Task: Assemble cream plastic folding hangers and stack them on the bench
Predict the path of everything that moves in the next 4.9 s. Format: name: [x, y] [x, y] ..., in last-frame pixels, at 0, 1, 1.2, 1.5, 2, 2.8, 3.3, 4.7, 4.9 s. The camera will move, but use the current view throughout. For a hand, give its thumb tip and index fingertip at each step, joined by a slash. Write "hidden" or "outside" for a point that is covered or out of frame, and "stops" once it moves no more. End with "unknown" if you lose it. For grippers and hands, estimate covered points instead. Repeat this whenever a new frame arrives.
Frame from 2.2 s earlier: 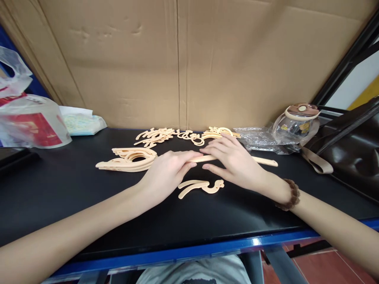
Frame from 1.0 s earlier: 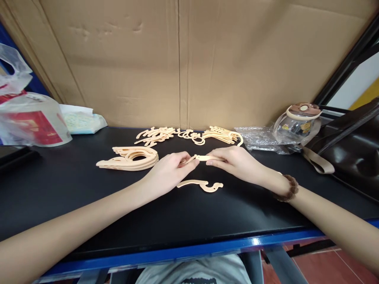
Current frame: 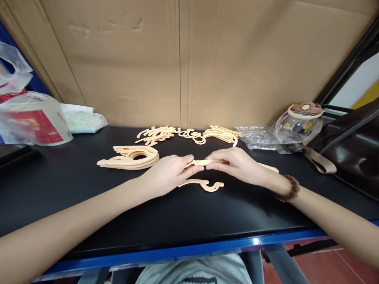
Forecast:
cream plastic folding hanger: [230, 159] [238, 161] [234, 162] [234, 159] [224, 158] [222, 163] [213, 161] [189, 171] [186, 176]
cream notched hanger end piece: [188, 165] [192, 168] [191, 167] [188, 162] [186, 156] [196, 167] hidden hidden hidden
cream notched hanger end piece: [202, 184] [202, 184] [202, 184] [202, 184] [202, 184] [202, 184] [202, 184] [218, 191] [240, 173]
left hand: [202, 167]/[186, 173] [199, 171]/[189, 173] [198, 169]/[196, 161] [192, 164]/[191, 162] [183, 157]/[192, 163] [207, 181]/[210, 164] [183, 158]/[190, 161] [183, 158]/[183, 163] [179, 162]/[186, 164]
right hand: [208, 167]/[207, 170] [206, 170]/[205, 176] [206, 169]/[209, 174] [206, 165]/[223, 170] [219, 165]/[218, 156] [218, 160]/[210, 151] [213, 168]/[212, 152] [219, 172]/[215, 178] [223, 167]/[222, 175]

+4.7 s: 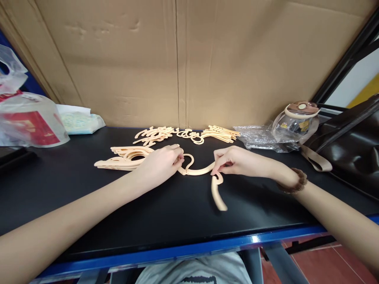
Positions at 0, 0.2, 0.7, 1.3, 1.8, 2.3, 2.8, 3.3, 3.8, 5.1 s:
cream plastic folding hanger: [187, 171] [184, 176] [193, 186] [178, 169] [177, 164] [177, 163] [178, 164] [177, 165] [177, 163] [196, 169]
cream notched hanger end piece: [216, 190] [237, 173] [234, 170] [232, 160] [232, 165] [237, 169] [239, 175] [231, 177] [231, 168] [229, 168]
left hand: [181, 158]/[181, 164] [177, 162]/[184, 164] [205, 168]/[198, 167] [208, 180]/[213, 174] [217, 171]/[207, 174] [217, 169]/[209, 173] [218, 171]/[209, 174] [220, 178]/[212, 182] [215, 173]/[216, 171] [177, 154]/[197, 151]
right hand: [217, 171]/[213, 178] [221, 167]/[220, 175] [237, 179]/[231, 168] [234, 158]/[228, 162] [227, 171]/[232, 177] [222, 169]/[233, 176] [220, 175]/[236, 181] [222, 185]/[239, 186] [224, 178]/[234, 174] [228, 171]/[218, 175]

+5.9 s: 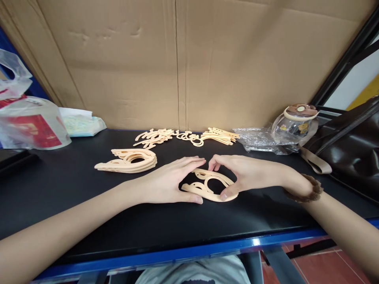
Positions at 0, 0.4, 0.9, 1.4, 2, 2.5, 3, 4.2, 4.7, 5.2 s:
cream plastic folding hanger: [212, 185] [204, 183] [203, 183] [163, 137] [130, 156] [131, 156] [133, 155] [135, 155] [132, 154] [130, 152]
left hand: [202, 203]/[206, 162] [202, 198]/[207, 161] [202, 199]/[205, 157] [161, 148]/[164, 118] [129, 160]/[136, 138] [131, 165]/[138, 137] [135, 164]/[145, 142] [123, 167]/[157, 142] unknown
right hand: [222, 198]/[209, 176] [212, 190]/[199, 178] [209, 179]/[194, 173] [217, 153]/[211, 151] [208, 177]/[202, 166] stops

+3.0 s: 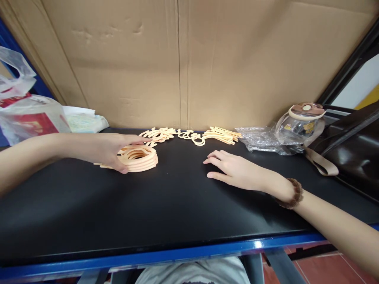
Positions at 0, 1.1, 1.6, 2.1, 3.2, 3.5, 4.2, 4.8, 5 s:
cream plastic hanger hook: hidden hidden hidden hidden hidden hidden [183, 129] [195, 155] [195, 155]
left hand: [136, 163]/[146, 141] [125, 166]/[158, 141] unknown

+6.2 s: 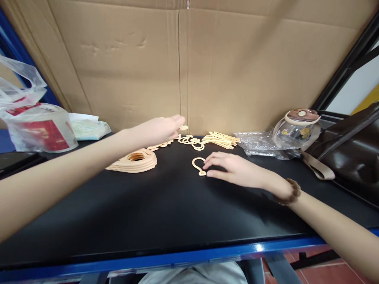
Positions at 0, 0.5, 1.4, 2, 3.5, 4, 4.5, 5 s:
cream plastic hanger hook: [198, 165] [194, 179] [194, 179] [194, 179] [194, 179] [193, 176] [208, 185] [230, 139]
pair of cream notched hanger end pieces: [180, 129] [197, 165] [190, 170] [188, 167] [189, 169] [184, 158] [181, 171] [185, 170]
cream curved hanger arm: hidden hidden hidden [224, 138] [213, 169] [202, 162] [202, 162] [216, 166]
cream curved hanger arm: hidden hidden hidden [226, 136] [217, 164] [210, 160] stops
left hand: [177, 134]/[178, 134] [193, 165]/[199, 168] [191, 172]/[197, 168] [189, 167]/[193, 160] [193, 170]/[197, 162] [182, 161]/[186, 164] [175, 169]/[181, 170] [199, 156]/[197, 162]
right hand: [210, 172]/[204, 168] [219, 142]/[220, 140] [219, 139]/[222, 141] [221, 141]/[226, 146] [214, 158]/[228, 168] [198, 187]/[201, 186] [209, 190]/[219, 191] [236, 144]/[239, 149]

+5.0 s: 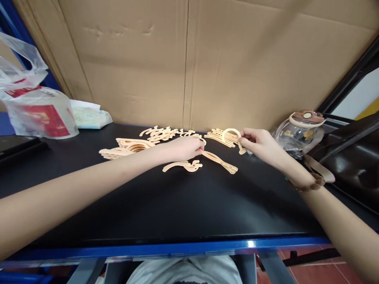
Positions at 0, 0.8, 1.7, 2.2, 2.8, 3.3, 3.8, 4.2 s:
cream plastic hanger hook: [233, 136] [224, 143] [210, 158] [210, 155] [207, 157] [209, 159] [209, 159] [215, 152]
cream curved hanger arm: [218, 162] [201, 150] [187, 173] [184, 171] [185, 170] [185, 172] [183, 173] [180, 170]
left hand: [201, 151]/[199, 157] [213, 129]/[201, 154] [213, 179]/[198, 184] [211, 174]/[199, 179] [210, 175]/[200, 179] [213, 184]/[201, 178] [211, 186]/[199, 178] [206, 172]/[200, 170]
right hand: [240, 141]/[243, 147] [226, 150]/[227, 150] [213, 164]/[204, 153] [211, 164]/[208, 153] [209, 167]/[202, 156] [209, 169]/[207, 161] [208, 169]/[208, 159] [210, 159]/[214, 153]

